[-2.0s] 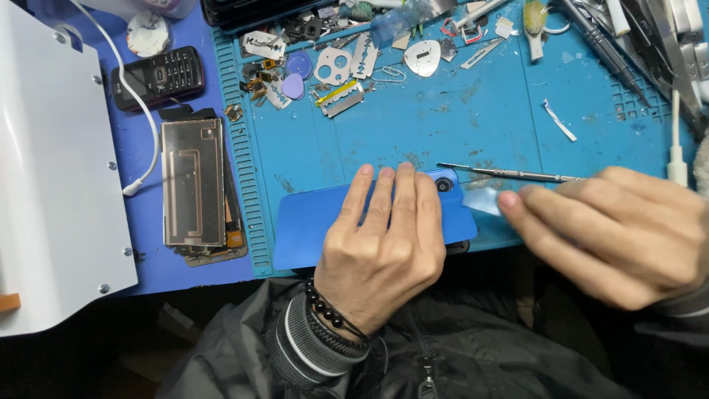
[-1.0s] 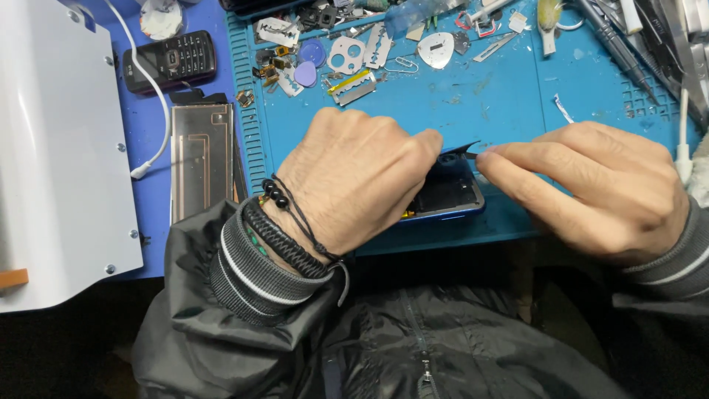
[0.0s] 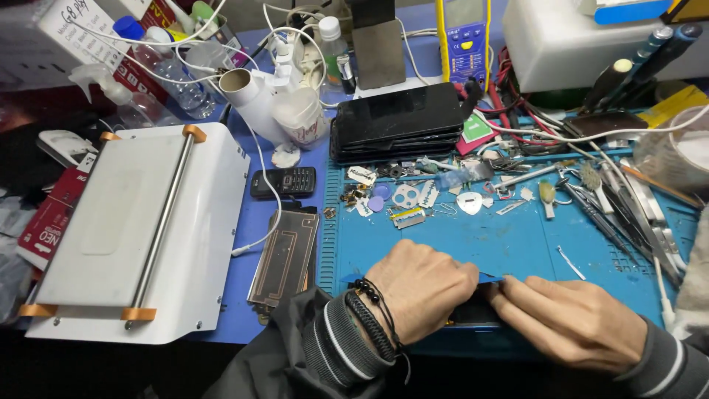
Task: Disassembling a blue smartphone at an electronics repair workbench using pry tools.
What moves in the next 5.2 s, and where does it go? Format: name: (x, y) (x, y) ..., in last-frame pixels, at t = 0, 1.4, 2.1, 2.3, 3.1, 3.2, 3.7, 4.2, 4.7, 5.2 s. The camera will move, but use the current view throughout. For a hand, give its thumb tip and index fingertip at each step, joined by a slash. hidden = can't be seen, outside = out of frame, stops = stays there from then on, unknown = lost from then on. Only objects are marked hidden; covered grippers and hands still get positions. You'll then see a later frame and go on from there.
blue smartphone: (465, 305) (462, 302) (460, 302) (426, 300) (423, 308) (423, 307) (421, 306) (433, 310) (424, 312) (426, 311)
thin blue plastic pry card: hidden hidden hidden (493, 274) (541, 281) (547, 282) (539, 279) (559, 285) (582, 293) (543, 316)
left hand: (454, 287)/(448, 286) (458, 275)/(448, 281) (453, 276)/(446, 278) (452, 282)/(446, 289) (439, 302)/(447, 271) (441, 297)/(445, 269) (442, 290)/(441, 270) (419, 339)/(421, 264) (449, 358)/(414, 283) (450, 363)/(423, 272)
right hand: (514, 309)/(496, 291) (506, 296)/(501, 287) (514, 302)/(500, 285) (544, 314)/(518, 281) (585, 296)/(552, 262) (576, 294)/(547, 267) (564, 279)/(543, 252) (581, 291)/(539, 245) (539, 304)/(565, 248) (534, 310)/(535, 298)

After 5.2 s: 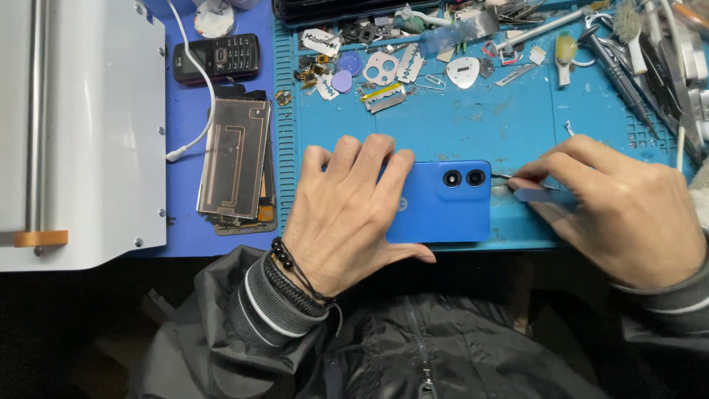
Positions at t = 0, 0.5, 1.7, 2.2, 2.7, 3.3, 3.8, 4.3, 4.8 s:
blue smartphone: (405, 203) (421, 199) (427, 193) (425, 194) (425, 191) (425, 188) (425, 195) stops
thin blue plastic pry card: (543, 196) hidden (577, 151) (493, 172) (488, 170) hidden hidden hidden hidden
thin metal precision screwdriver: (541, 185) (579, 133) stops
left hand: (432, 257)/(403, 154) (456, 250)/(425, 148) (461, 187)/(445, 177) (469, 198)/(448, 178) (472, 196)/(445, 178) (473, 195)/(448, 172) (473, 201)/(444, 181) (474, 205)/(441, 188) (474, 204)/(445, 187)
right hand: (532, 191)/(537, 176) (505, 207)/(504, 133) (593, 171)/(600, 149) (523, 180)/(506, 171) (516, 180)/(498, 168) (514, 178)/(484, 161) (524, 195)/(489, 166) (525, 198)/(504, 166) (541, 208)/(506, 166)

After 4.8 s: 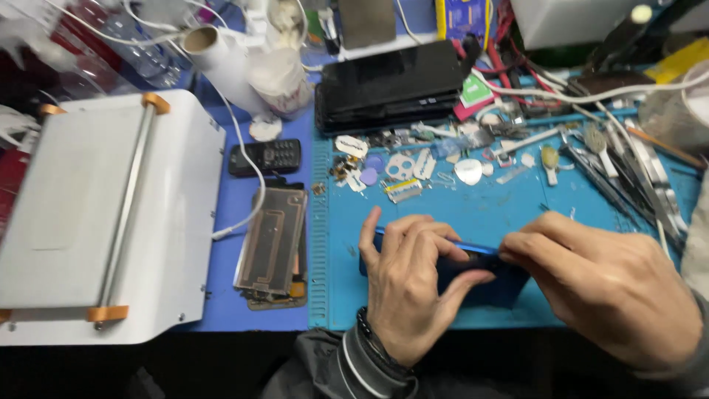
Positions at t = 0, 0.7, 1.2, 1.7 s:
blue smartphone: (445, 266) (458, 266) (450, 278) (440, 283)
left hand: (486, 274)/(461, 260) (512, 282)/(478, 252) (516, 290)/(486, 263) (503, 287)/(481, 271)
right hand: (542, 277)/(508, 243) (533, 263)/(528, 252) (531, 273)/(521, 257) (521, 279)/(501, 261)

